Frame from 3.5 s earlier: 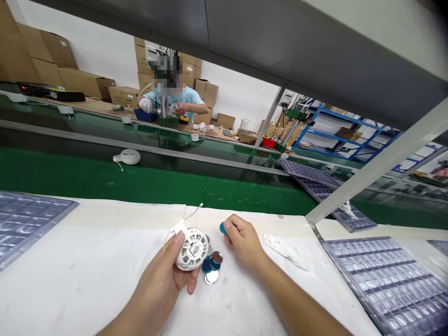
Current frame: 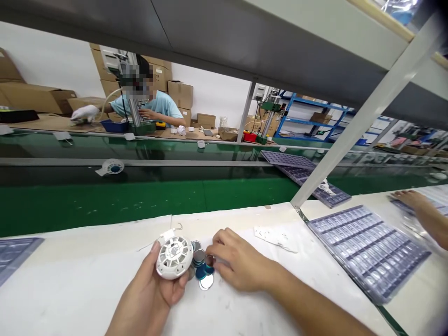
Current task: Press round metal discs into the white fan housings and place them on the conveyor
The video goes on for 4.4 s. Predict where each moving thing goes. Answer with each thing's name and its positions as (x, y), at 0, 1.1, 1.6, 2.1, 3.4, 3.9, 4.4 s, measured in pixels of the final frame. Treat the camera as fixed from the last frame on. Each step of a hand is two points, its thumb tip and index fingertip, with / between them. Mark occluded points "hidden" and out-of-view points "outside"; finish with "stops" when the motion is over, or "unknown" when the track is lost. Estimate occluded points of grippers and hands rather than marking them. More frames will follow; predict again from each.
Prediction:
white fan housing: (174, 257) (194, 272) (197, 292) (184, 284) (177, 179) stops
white fan housing: hidden hidden hidden hidden hidden (372, 214) (256, 257)
blue round metal disc: hidden (203, 275) (197, 300) (182, 287) hidden hidden hidden
left hand: (169, 241)/(182, 240) (189, 257)/(199, 251) (198, 294)/(198, 263) (199, 276)/(197, 256) unknown
right hand: (215, 265)/(203, 258) (206, 276)/(202, 279) (202, 301)/(184, 265) (210, 257)/(190, 251) (268, 244)/(260, 247) (369, 211)/(380, 211) (249, 274)/(260, 215)

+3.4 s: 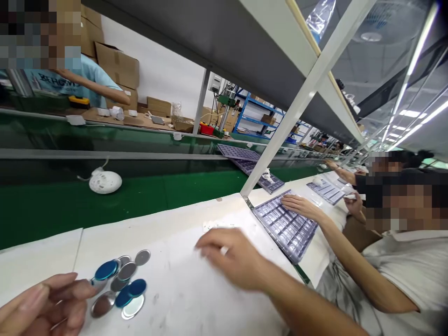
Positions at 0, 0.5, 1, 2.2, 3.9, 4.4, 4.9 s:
white fan housing: hidden (295, 199) (198, 260) (124, 300) (129, 333) (40, 163) (40, 163)
white fan housing: hidden hidden hidden hidden (278, 221) (302, 199) (278, 209)
blue round metal disc: hidden hidden hidden (126, 321) outside (73, 251) (42, 166)
right hand: (208, 246)/(199, 251) (293, 196)/(299, 195) (183, 288)/(202, 215) outside/(119, 326) outside/(76, 325) (289, 193)/(296, 188) (267, 206)/(281, 196)

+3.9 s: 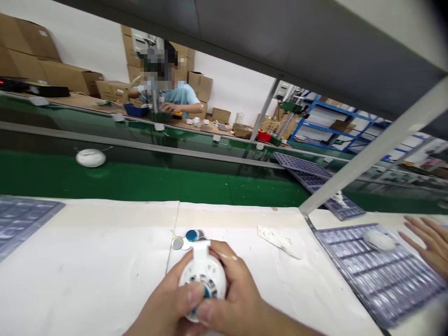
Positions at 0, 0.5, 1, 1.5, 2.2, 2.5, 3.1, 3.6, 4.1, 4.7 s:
white fan housing: (203, 282) (79, 146) stops
white fan housing: (379, 241) (403, 233) (357, 235) (152, 243) (165, 246) (170, 246) (183, 249) (181, 252) (179, 247) (188, 238)
blue round metal disc: (205, 293) (187, 210) (175, 155) hidden hidden hidden hidden hidden hidden hidden
small white wiping cloth: (279, 242) (279, 242) (279, 242) (279, 242) (279, 242) (279, 242) (260, 260) (156, 264) (222, 250) (263, 242)
right hand: (193, 316)/(190, 255) (376, 220)/(390, 216) (336, 226)/(361, 220) (213, 248)/(208, 246) (213, 259)/(217, 260) (231, 245)/(228, 245) (259, 251)/(262, 258) (158, 279)/(138, 279) unknown

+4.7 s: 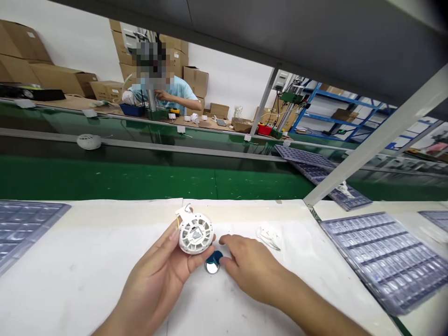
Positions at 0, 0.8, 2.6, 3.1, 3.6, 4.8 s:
white fan housing: (195, 233) (203, 245) (212, 275) (188, 208) (174, 170) (174, 170)
white fan housing: hidden hidden (374, 219) (356, 217) (347, 217) (191, 252)
blue round metal disc: (218, 257) (220, 256) (210, 297) (188, 218) (175, 170) hidden
left hand: (181, 225)/(187, 207) (198, 235)/(199, 221) (207, 266)/(207, 245) unknown
right hand: (228, 258)/(224, 261) (222, 252)/(222, 254) (218, 285)/(200, 252) (361, 198)/(364, 195) (335, 206)/(354, 203) (223, 263)/(217, 261)

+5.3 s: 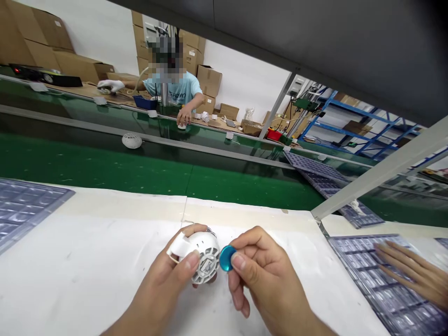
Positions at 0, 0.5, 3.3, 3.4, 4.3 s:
white fan housing: (202, 257) (202, 254) (181, 160) stops
white fan housing: hidden (393, 254) (407, 239) (385, 239) (175, 236)
blue round metal disc: (227, 259) (215, 266) hidden hidden (142, 136)
right hand: (234, 252)/(235, 256) (220, 258)/(225, 264) (394, 236)/(417, 233) (358, 235)/(389, 222) (211, 260)/(205, 258)

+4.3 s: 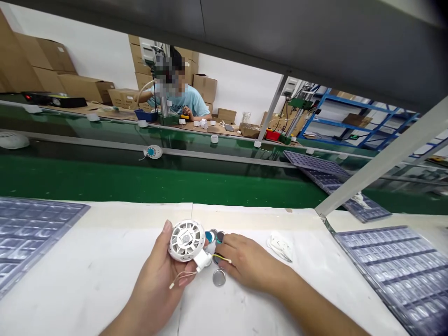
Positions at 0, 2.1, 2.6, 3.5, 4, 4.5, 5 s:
white fan housing: (187, 240) (208, 285) (167, 233) (188, 161) stops
white fan housing: hidden hidden hidden hidden hidden (417, 221) (360, 225)
blue round metal disc: hidden (216, 300) (165, 229) hidden hidden hidden hidden
pile of blue and silver metal discs: (216, 252) (216, 252) (216, 252) (213, 253) (218, 252) (221, 260) (224, 271)
left hand: (178, 222)/(193, 241) (220, 300)/(227, 253) (168, 221)/(177, 223) (206, 255)/(212, 230) (226, 270)/(217, 227) (231, 282)/(241, 267) (225, 254)/(229, 258)
right hand: (220, 262)/(215, 260) (218, 330)/(201, 259) (225, 257)/(223, 251) (223, 273)/(224, 272) (227, 250)/(213, 229) (390, 213)/(404, 208) (348, 221)/(380, 213)

